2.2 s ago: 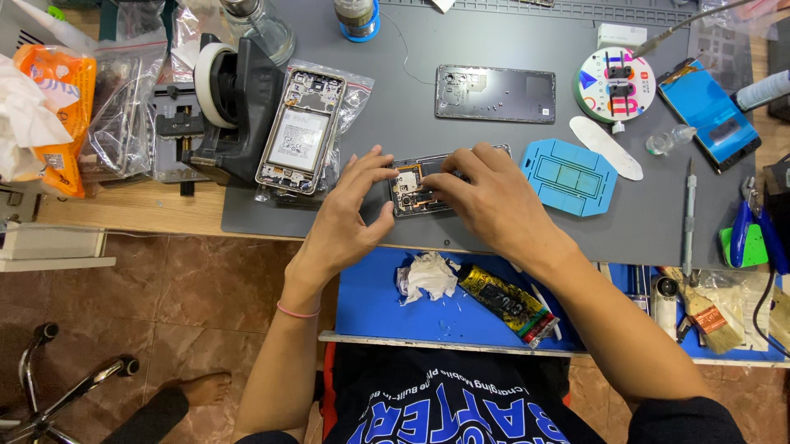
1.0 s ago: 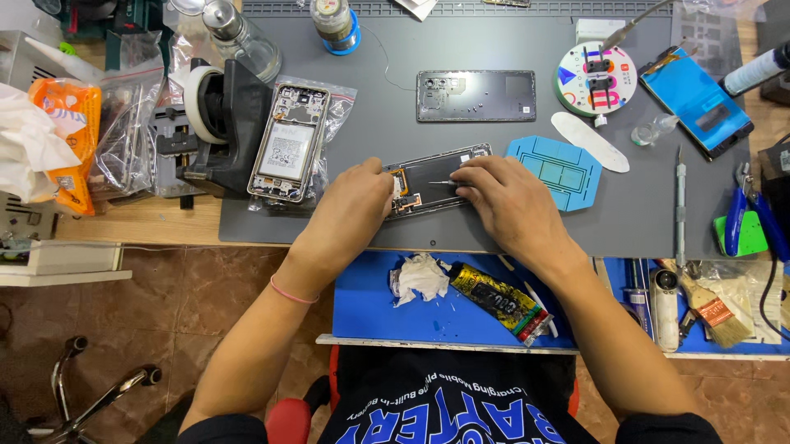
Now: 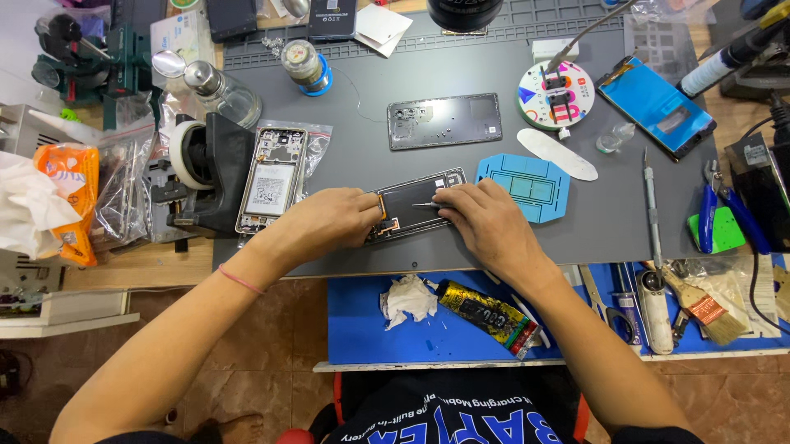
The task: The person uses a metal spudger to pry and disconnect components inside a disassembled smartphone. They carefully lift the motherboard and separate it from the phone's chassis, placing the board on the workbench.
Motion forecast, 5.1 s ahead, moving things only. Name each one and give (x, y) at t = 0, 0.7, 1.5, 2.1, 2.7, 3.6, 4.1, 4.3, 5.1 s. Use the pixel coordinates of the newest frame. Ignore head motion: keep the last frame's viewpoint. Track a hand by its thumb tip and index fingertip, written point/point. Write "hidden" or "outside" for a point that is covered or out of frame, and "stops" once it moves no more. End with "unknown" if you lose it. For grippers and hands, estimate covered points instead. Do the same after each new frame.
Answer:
left hand: (369, 221)/(370, 222) (364, 224)/(371, 225) (437, 131)/(428, 126) (373, 196)/(374, 195) (378, 199)/(371, 200) (372, 198)/(379, 197) (372, 204)/(370, 197) (388, 178)/(381, 174) (356, 199)/(358, 197)

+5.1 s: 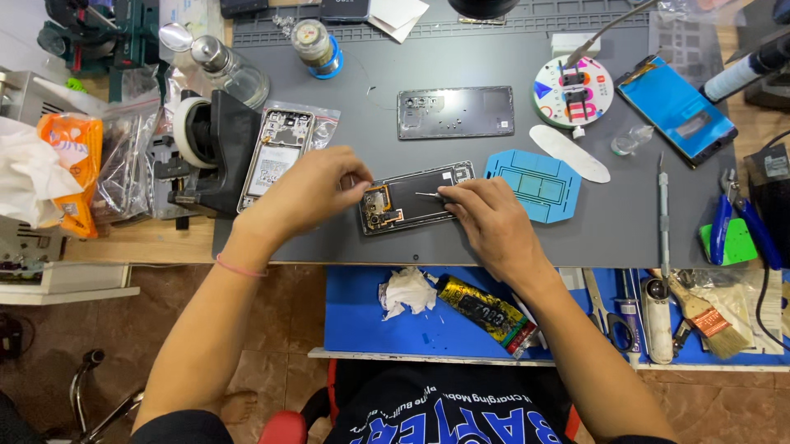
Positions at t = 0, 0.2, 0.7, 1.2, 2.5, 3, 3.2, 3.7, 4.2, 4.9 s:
opened black smartphone chassis: (417, 199) (417, 199) (416, 199) (403, 202) (395, 212) (397, 212) (395, 211) (406, 203) (403, 206) (400, 207)
gray-handled precision screwdriver: (448, 195) (447, 197) (449, 193) (395, 194) hidden hidden hidden (383, 176) (382, 179) (376, 186)
left hand: (361, 187)/(363, 185) (354, 208)/(358, 203) (357, 213)/(362, 183) (370, 238)/(331, 173) (369, 237)/(332, 173) (369, 240)/(335, 178) (367, 236)/(331, 175) (356, 219)/(353, 190) (335, 216)/(354, 194) (338, 215)/(353, 195)
right hand: (449, 202)/(441, 189) (450, 203)/(439, 191) (449, 198)/(438, 180) (386, 193)/(384, 185) (349, 193)/(354, 178) (368, 198)/(347, 181) (370, 191)/(346, 180) (375, 182)/(383, 172) (373, 183)/(378, 175) (371, 192)/(376, 178)

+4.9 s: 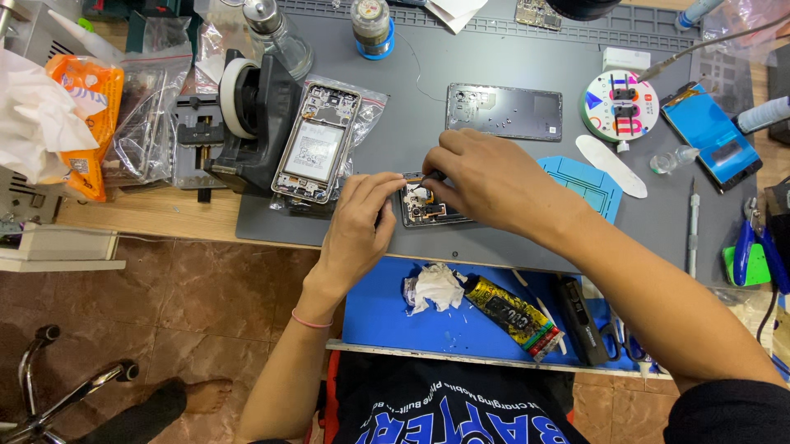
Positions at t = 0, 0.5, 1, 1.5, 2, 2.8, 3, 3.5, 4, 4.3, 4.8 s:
gray-handled precision screwdriver: (434, 176) (430, 170) (425, 164) (599, 220) (665, 225) (673, 224) (640, 217) (472, 197) stops
left hand: (386, 203)/(407, 183) (387, 203)/(405, 184) (391, 202)/(406, 182) (416, 212)/(416, 207) (425, 196)/(418, 192) (418, 187)/(408, 188) (403, 173)/(416, 162) (385, 193)/(408, 162) (384, 193)/(408, 162) (385, 193)/(409, 162) (395, 191)/(414, 171)
right hand: (429, 182)/(435, 168) (415, 184)/(406, 162) (427, 170)/(438, 152) (582, 219)/(588, 203) (655, 222)/(671, 218) (672, 224)/(681, 212) (645, 221)/(639, 207) (454, 196)/(457, 185) stops

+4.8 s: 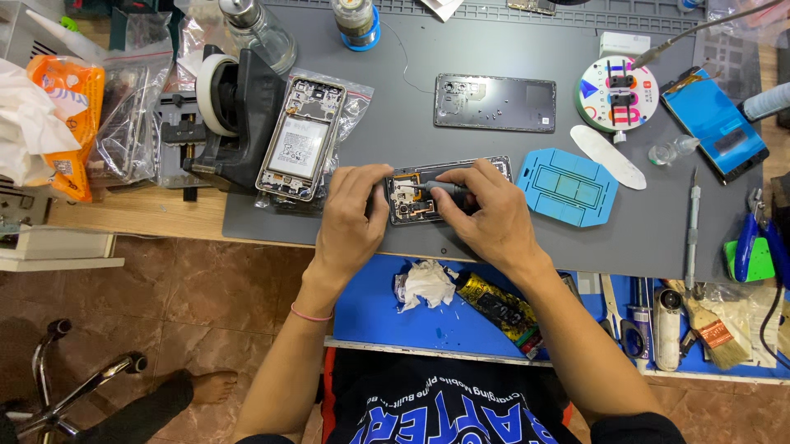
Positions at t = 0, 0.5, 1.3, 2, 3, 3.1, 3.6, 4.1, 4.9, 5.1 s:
gray-handled precision screwdriver: (452, 190) (450, 191) (459, 191) (463, 190) (465, 192) (464, 192) (460, 191) (459, 191) (435, 194) (432, 193)
left hand: (375, 188)/(394, 167) (400, 192)/(400, 188) (395, 183)/(391, 182) (398, 175)/(401, 176) (478, 90)/(482, 86) (446, 113)/(450, 108) (394, 201)/(397, 194) (390, 199)/(391, 196) (376, 211)/(385, 176) (375, 211)/(385, 176)
right hand: (437, 191)/(440, 181) (435, 192)/(438, 182) (446, 192)/(450, 180) (449, 193)/(453, 179) (450, 193)/(454, 182) (450, 193)/(454, 181) (447, 195)/(448, 182) (447, 196)/(449, 181) (423, 199)/(427, 187) (421, 196)/(425, 184)

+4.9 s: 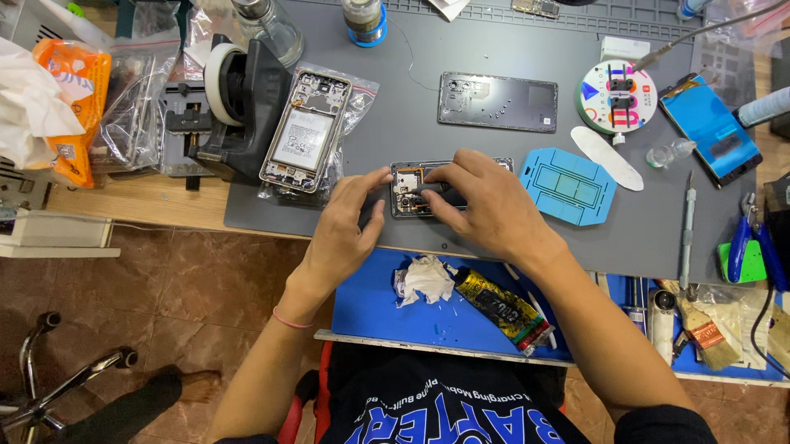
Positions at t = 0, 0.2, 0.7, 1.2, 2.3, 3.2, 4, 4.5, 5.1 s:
gray-handled precision screwdriver: (439, 187) (437, 186) (427, 184) (382, 192) (451, 188) (464, 186) (467, 184) (473, 184) (483, 188)
left hand: (380, 203)/(390, 169) (379, 203)/(390, 169) (378, 203)/(390, 171) (377, 203)/(387, 176) (376, 191)/(397, 173) (399, 191)/(398, 189) (389, 196)/(388, 199) (394, 194)/(389, 195) (409, 171)/(402, 160)
right hand: (428, 192)/(432, 180) (426, 189)/(429, 178) (418, 188)/(423, 180) (386, 200)/(401, 164) (437, 194)/(438, 183) (450, 187)/(452, 177) (455, 188)/(458, 177) (459, 187)/(462, 176) (470, 188)/(473, 175)

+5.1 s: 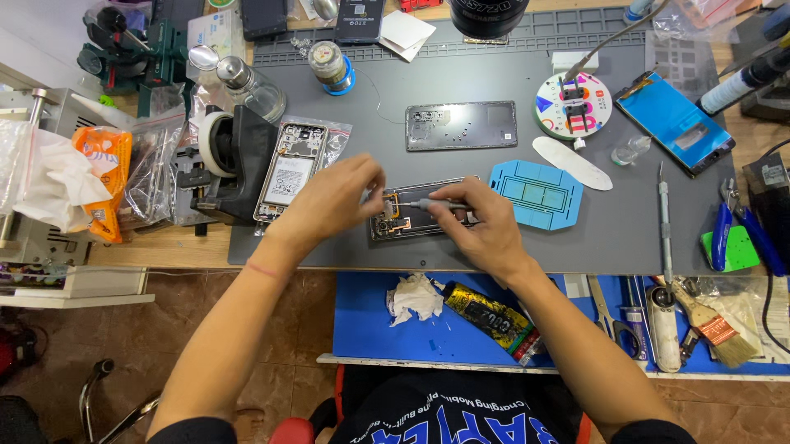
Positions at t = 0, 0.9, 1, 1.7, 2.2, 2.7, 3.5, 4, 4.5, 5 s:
opened black smartphone chassis: (425, 208) (425, 208) (425, 208) (417, 194) (410, 204) (412, 201) (415, 204) (415, 200) (408, 194) (406, 192)
gray-handled precision screwdriver: (444, 205) (618, 201) stops
left hand: (381, 197)/(373, 189) (384, 153)/(395, 133) (362, 170)/(369, 148) (359, 223)/(327, 188) (391, 202)/(394, 188) (401, 192)/(400, 176) (404, 196)/(404, 172) (407, 195)/(406, 167) (403, 215)/(388, 165) (416, 223)/(393, 167)
right hand: (429, 206)/(430, 195) (595, 206)/(621, 186) (502, 224)/(521, 182) (420, 238)/(438, 173) (421, 240)/(435, 195) (426, 239)/(437, 192) (458, 174)/(444, 173) (452, 173)/(434, 166) (478, 189)/(456, 197) (461, 207)/(448, 199)

